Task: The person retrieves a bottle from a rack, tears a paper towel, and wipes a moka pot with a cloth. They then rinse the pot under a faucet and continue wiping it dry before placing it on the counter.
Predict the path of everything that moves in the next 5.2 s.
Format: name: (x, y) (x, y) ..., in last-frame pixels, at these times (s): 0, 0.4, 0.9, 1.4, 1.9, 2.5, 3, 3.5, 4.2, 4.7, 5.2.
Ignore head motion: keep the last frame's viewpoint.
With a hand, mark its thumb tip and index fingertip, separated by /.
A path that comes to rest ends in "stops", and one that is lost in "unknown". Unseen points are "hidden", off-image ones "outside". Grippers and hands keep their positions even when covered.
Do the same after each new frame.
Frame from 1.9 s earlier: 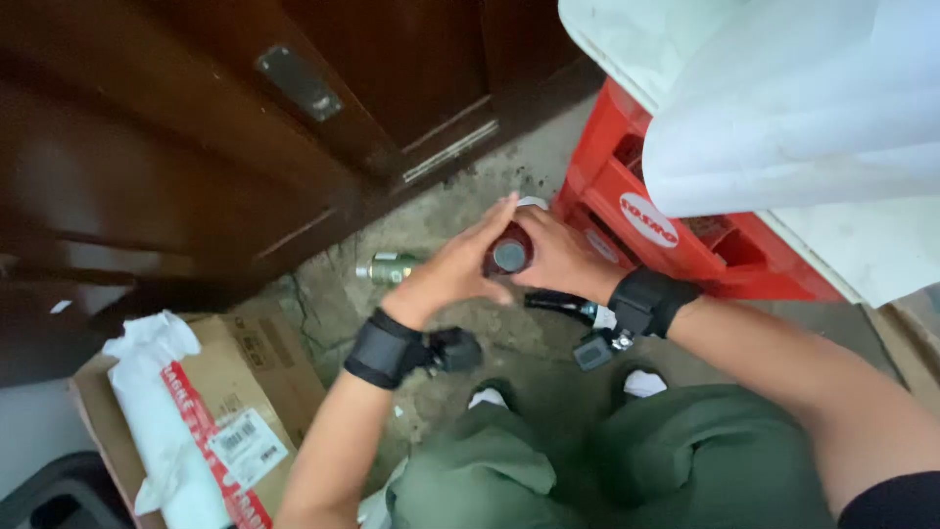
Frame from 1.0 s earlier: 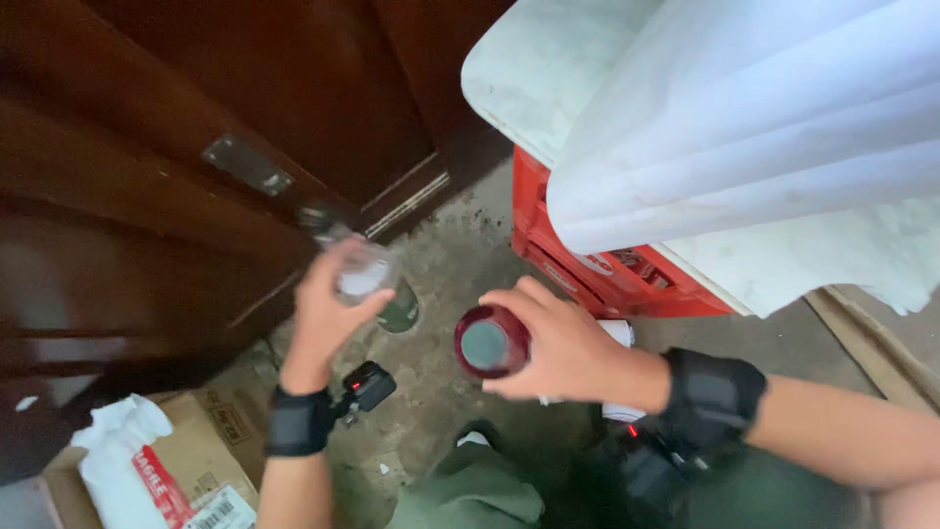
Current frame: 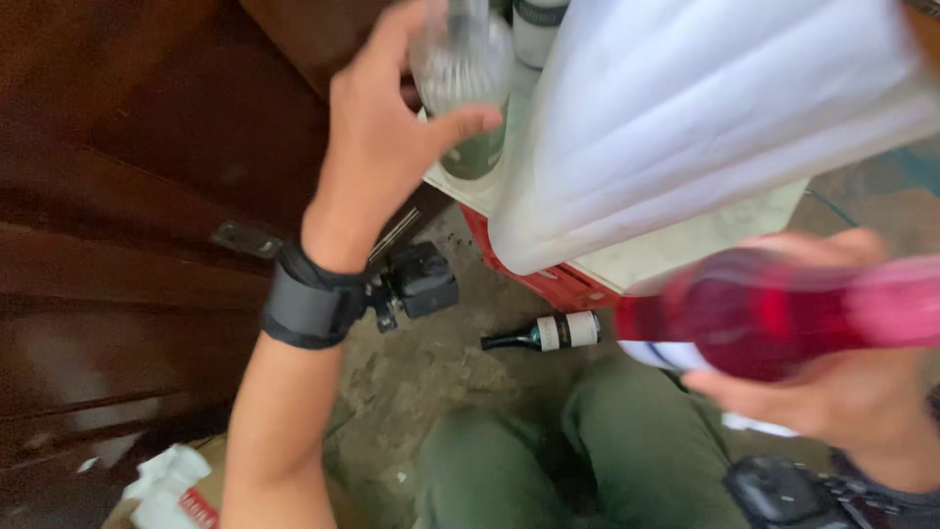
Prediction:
red syrup bottle with pink neck: (764, 316) (671, 312) (914, 158) outside outside (511, 63) (501, 52) stops
clear ribbed bottle with green label: (464, 88) outside outside (336, 2) outside (424, 52) (438, 42) stops
white paper towel: (758, 425) (864, 488) hidden (571, 6) outside (419, 74) (688, 506) hidden hidden hidden hidden
white marble-pattern tabletop: (661, 206) (661, 206) (661, 206) (661, 206) (661, 206) (661, 206) (661, 206) (617, 196) (600, 210) (615, 190) (628, 166)
left hand: (496, 117)/(445, 14) (460, 73)/outside (442, 23)/outside (353, 72)/outside outside (421, 78)/(409, 19) (397, 207)/(401, 215) (424, 238)/(434, 245) (400, 193)/(414, 201) (403, 202)/(414, 212) (513, 306)/(512, 305)
right hand: (698, 382)/(724, 280) (695, 423)/(693, 198) outside outside outside (451, 63)/(576, 31) (698, 430)/(689, 401) (710, 280)/(722, 261) (651, 373)/(657, 357) (679, 333)/(696, 304) (678, 390)/(672, 392)

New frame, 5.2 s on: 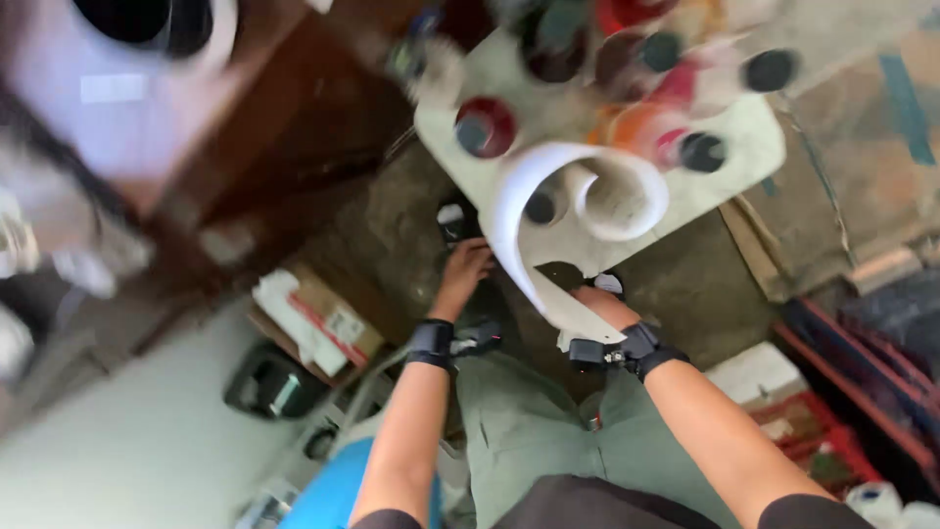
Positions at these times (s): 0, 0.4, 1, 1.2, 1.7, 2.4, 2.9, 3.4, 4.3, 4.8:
dark bottle with blue neck: hidden (510, 227) (531, 233) (531, 246) (507, 319) (581, 411) (598, 386) (620, 357) (598, 251) (582, 233)
white paper towel: hidden hidden (584, 238) (582, 253) (553, 363) outside (686, 528) (719, 491) (661, 369) (699, 399)
large rolled white paper sheet: (573, 213) (573, 213) (573, 213) (573, 213) (573, 213) (573, 213) (543, 233) (566, 218) (551, 202) (549, 190)
left hand: (486, 254)/(487, 246) (530, 278)/(530, 270) (530, 251)/(532, 241) (514, 248)/(528, 255) (509, 316)/(503, 309) (590, 411)/(578, 373) (550, 376)/(553, 363) (547, 350)/(557, 351) (610, 318)/(599, 300) (581, 357)/(572, 342)
right hand: (564, 319)/(566, 313) (566, 271)/(573, 262) (547, 244)/(536, 214) (550, 261)/(544, 235) (525, 342)/(517, 313) (593, 494)/(574, 443) (621, 449)/(612, 405) (645, 425)/(634, 383) (609, 311)/(599, 269) (641, 326)/(650, 304)

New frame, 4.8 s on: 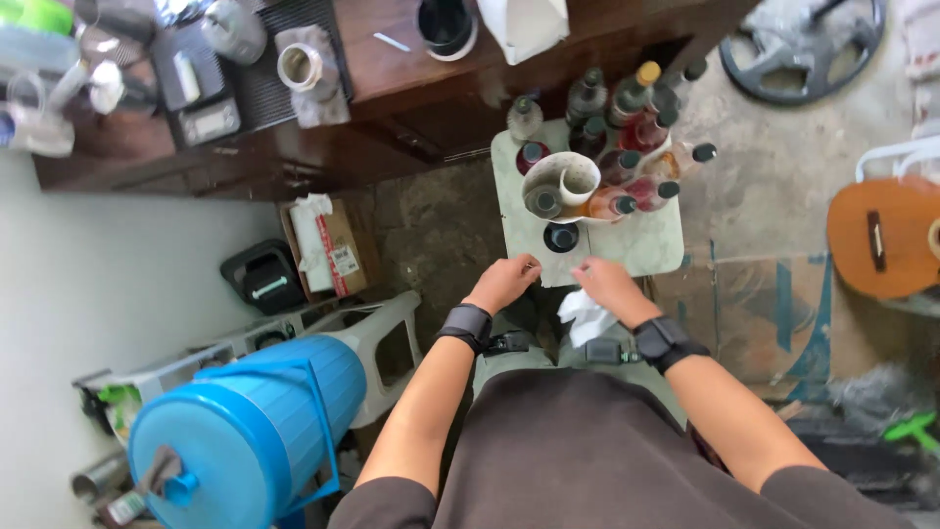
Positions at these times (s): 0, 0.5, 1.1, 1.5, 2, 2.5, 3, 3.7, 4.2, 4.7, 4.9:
white paper towel: (585, 313) (471, 289) (394, 309) (351, 297) (289, 254) (254, 252) (257, 258) stops
left hand: (537, 270)/(535, 265) (470, 292)/(471, 289) (381, 317)/(376, 306) (329, 303)/(322, 293) (277, 253)/(260, 233) (248, 256)/(250, 255) (295, 283)/(296, 280) (297, 280)/(306, 276) (178, 231)/(198, 220) (127, 185)/(138, 173) (112, 150)/(122, 139)
right hand: (573, 272)/(581, 270) (469, 304)/(457, 284) (374, 316)/(374, 300) (330, 312)/(326, 295) (265, 268)/(257, 255) (227, 250)/(229, 246) (275, 251)/(277, 252) (267, 245)/(278, 243) (144, 230)/(154, 238) (103, 169)/(102, 169) (87, 144)/(90, 145)

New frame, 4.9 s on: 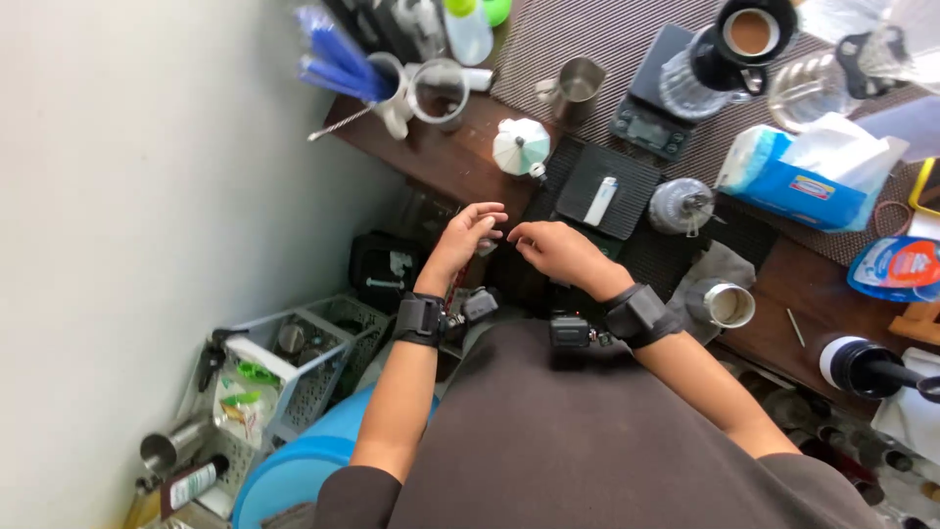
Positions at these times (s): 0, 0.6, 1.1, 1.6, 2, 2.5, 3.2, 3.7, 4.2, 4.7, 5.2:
moka pot filter basket with coffee grounds: (750, 31) (751, 20) (730, 36) (733, 23) (755, 96) (781, 285) (732, 306) (726, 302) (729, 295) stops
left hand: (491, 219)/(501, 208) (698, 73)/(717, 32) (690, 76)/outside (711, 56)/outside (739, 110)/(785, 44) (762, 290)/(798, 255) (722, 324)/(745, 286) (720, 321)/(739, 280) (648, 312)/(644, 311) (408, 404)/(408, 390) (301, 382)/(286, 378)
right hand: (520, 247)/(513, 239) (786, 10)/outside (723, 34)/(760, 4) (729, 23)/outside (768, 96)/(823, 39) (789, 305)/(839, 250) (744, 332)/(766, 294) (734, 329)/(754, 290) (668, 325)/(670, 318) (423, 432)/(417, 425) (289, 377)/(288, 369)

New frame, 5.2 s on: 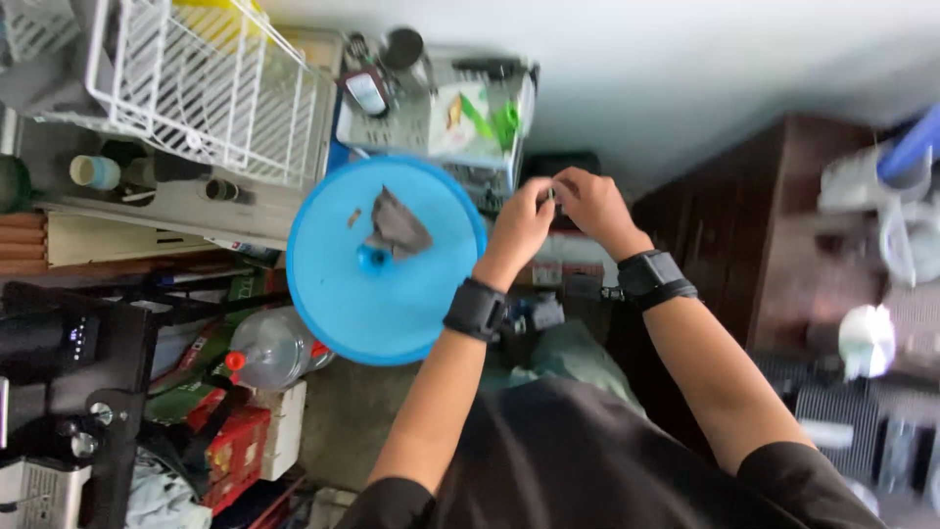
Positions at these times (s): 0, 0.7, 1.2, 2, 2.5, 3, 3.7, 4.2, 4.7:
small plastic packet of paper filters: hidden hidden (565, 154) (598, 294) (596, 298) (567, 302) (543, 290) (551, 296) (556, 291)
left hand: (551, 199)/(549, 180) (509, 141)/(508, 136) (568, 172)/(564, 179) (593, 295)/(585, 291) (573, 268)/(570, 255) (561, 257)/(568, 249) (544, 249)/(553, 244) (556, 253)/(560, 246) (566, 258)/(572, 252)
right hand: (555, 185)/(557, 179) (520, 86)/(525, 83) (573, 186)/(579, 175) (629, 309)/(636, 309) (608, 320)/(609, 309) (573, 333)/(576, 317) (534, 322)/(539, 313) (541, 327)/(543, 321) (544, 329)/(547, 327)

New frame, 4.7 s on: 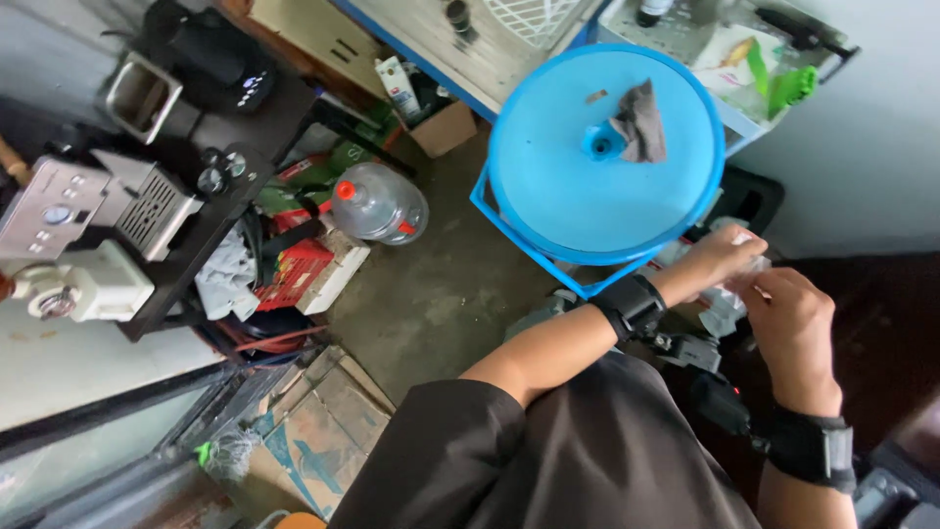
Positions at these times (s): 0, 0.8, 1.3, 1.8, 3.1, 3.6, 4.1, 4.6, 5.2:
small plastic packet of paper filters: (746, 264) (757, 276) (773, 274) (762, 265) (875, 110) (847, 3) outside hidden hidden
round white paper filter: hidden hidden (814, 294) (844, 283) (936, 137) (876, 20) (878, 10) (868, 7) (870, 17)
left hand: (761, 244)/(759, 245) (769, 239)/(760, 257) (785, 236)/(773, 257) (777, 222)/(778, 255) (841, 78)/(848, 101) (834, 7)/outside outside outside outside
right hand: (742, 284)/(746, 285) (778, 290)/(791, 286) (800, 286)/(812, 278) (867, 293)/(872, 295) (914, 120)/(934, 116) (861, 14)/(874, 9) (865, 3)/outside (859, 4)/outside (860, 11)/(868, 7)

